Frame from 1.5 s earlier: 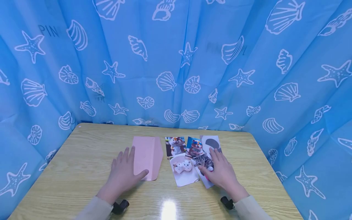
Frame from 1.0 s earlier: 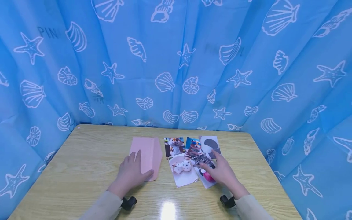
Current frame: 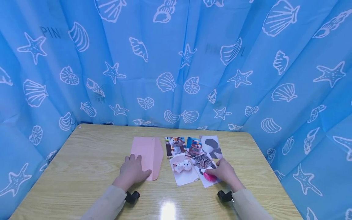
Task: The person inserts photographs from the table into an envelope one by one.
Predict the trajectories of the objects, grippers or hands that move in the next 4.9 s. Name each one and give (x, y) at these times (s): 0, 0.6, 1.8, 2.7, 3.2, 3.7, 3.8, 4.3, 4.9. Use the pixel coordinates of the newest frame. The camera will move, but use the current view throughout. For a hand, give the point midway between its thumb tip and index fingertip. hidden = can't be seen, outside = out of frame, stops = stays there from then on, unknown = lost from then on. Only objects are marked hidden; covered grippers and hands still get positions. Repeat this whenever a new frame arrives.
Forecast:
pink envelope: (147, 157) (146, 158) (147, 158) (145, 158) (145, 154) (151, 154) (151, 154) (152, 154) (155, 154)
photo of tabby cat with pink ball: (207, 170) (206, 170) (207, 170) (207, 170) (208, 169) (207, 159) (207, 157) (197, 146) (190, 144)
left hand: (148, 164) (148, 165) (147, 162) (139, 168) (137, 163) (143, 162) (144, 162) (145, 161) (147, 161)
right hand: (215, 169) (215, 170) (215, 172) (216, 168) (219, 166) (217, 158) (216, 156) (208, 147) (200, 147)

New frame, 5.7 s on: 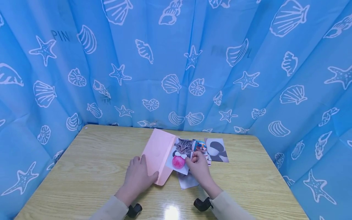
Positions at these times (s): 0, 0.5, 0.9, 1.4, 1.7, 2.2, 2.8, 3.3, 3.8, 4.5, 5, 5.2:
photo of tabby cat with pink ball: (180, 156) (175, 156) (172, 154) (168, 154) (170, 153) (170, 154) (164, 158) hidden hidden hidden hidden hidden
photo of grey and white figure: (217, 150) (217, 150) (217, 150) (217, 150) (217, 150) (217, 150) (217, 150) (217, 150) (217, 150) (217, 150) (210, 150) (209, 150)
right hand: (192, 159) (185, 157) (184, 152) (180, 152) (180, 151) (176, 151) (172, 153) (196, 151) (214, 148) (225, 152) (223, 159) (224, 159)

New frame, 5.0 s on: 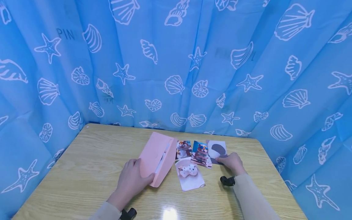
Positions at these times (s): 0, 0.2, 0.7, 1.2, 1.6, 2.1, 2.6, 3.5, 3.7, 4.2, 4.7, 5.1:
photo of grey and white figure: (217, 152) (217, 152) (219, 152) (218, 154) (220, 154) (221, 149) (215, 145) (196, 139) (191, 141) (184, 147) (179, 152) (174, 156)
right hand: (225, 161) (226, 161) (228, 161) (231, 160) (232, 158) (231, 154) (223, 153) (206, 149) (202, 150) (195, 154) (190, 159) (184, 164)

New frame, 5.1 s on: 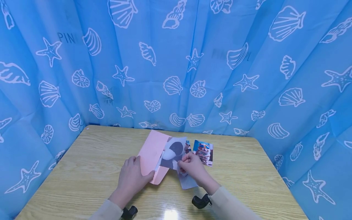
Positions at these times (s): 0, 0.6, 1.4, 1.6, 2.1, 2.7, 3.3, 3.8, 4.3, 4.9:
photo of grey and white figure: (173, 153) (168, 154) (168, 155) (168, 156) (167, 156) (165, 159) hidden hidden hidden hidden
right hand: (184, 162) (182, 154) (178, 156) (176, 157) (172, 158) (170, 160) (172, 159) (186, 154) (199, 154) (209, 150)

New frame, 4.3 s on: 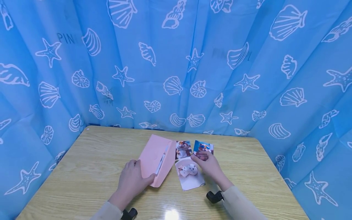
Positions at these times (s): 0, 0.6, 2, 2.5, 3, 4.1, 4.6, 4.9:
photo of hamster on blue background: (203, 150) (203, 150) (203, 152) (203, 152) (203, 154) (202, 145) (193, 141) (189, 144)
right hand: (199, 155) (210, 151) (213, 157) (214, 156) (216, 157) (214, 147) (206, 144) (201, 146)

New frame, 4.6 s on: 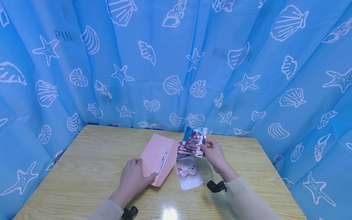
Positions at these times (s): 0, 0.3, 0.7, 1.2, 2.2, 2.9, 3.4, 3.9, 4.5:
photo of hamster on blue background: (193, 142) (189, 144) (185, 150) (177, 157) (173, 159) (172, 161) (171, 162) (169, 163) (167, 164)
right hand: (205, 144) (201, 146) (197, 152) (190, 159) (186, 153) (184, 156) (180, 157) (176, 158) (175, 158)

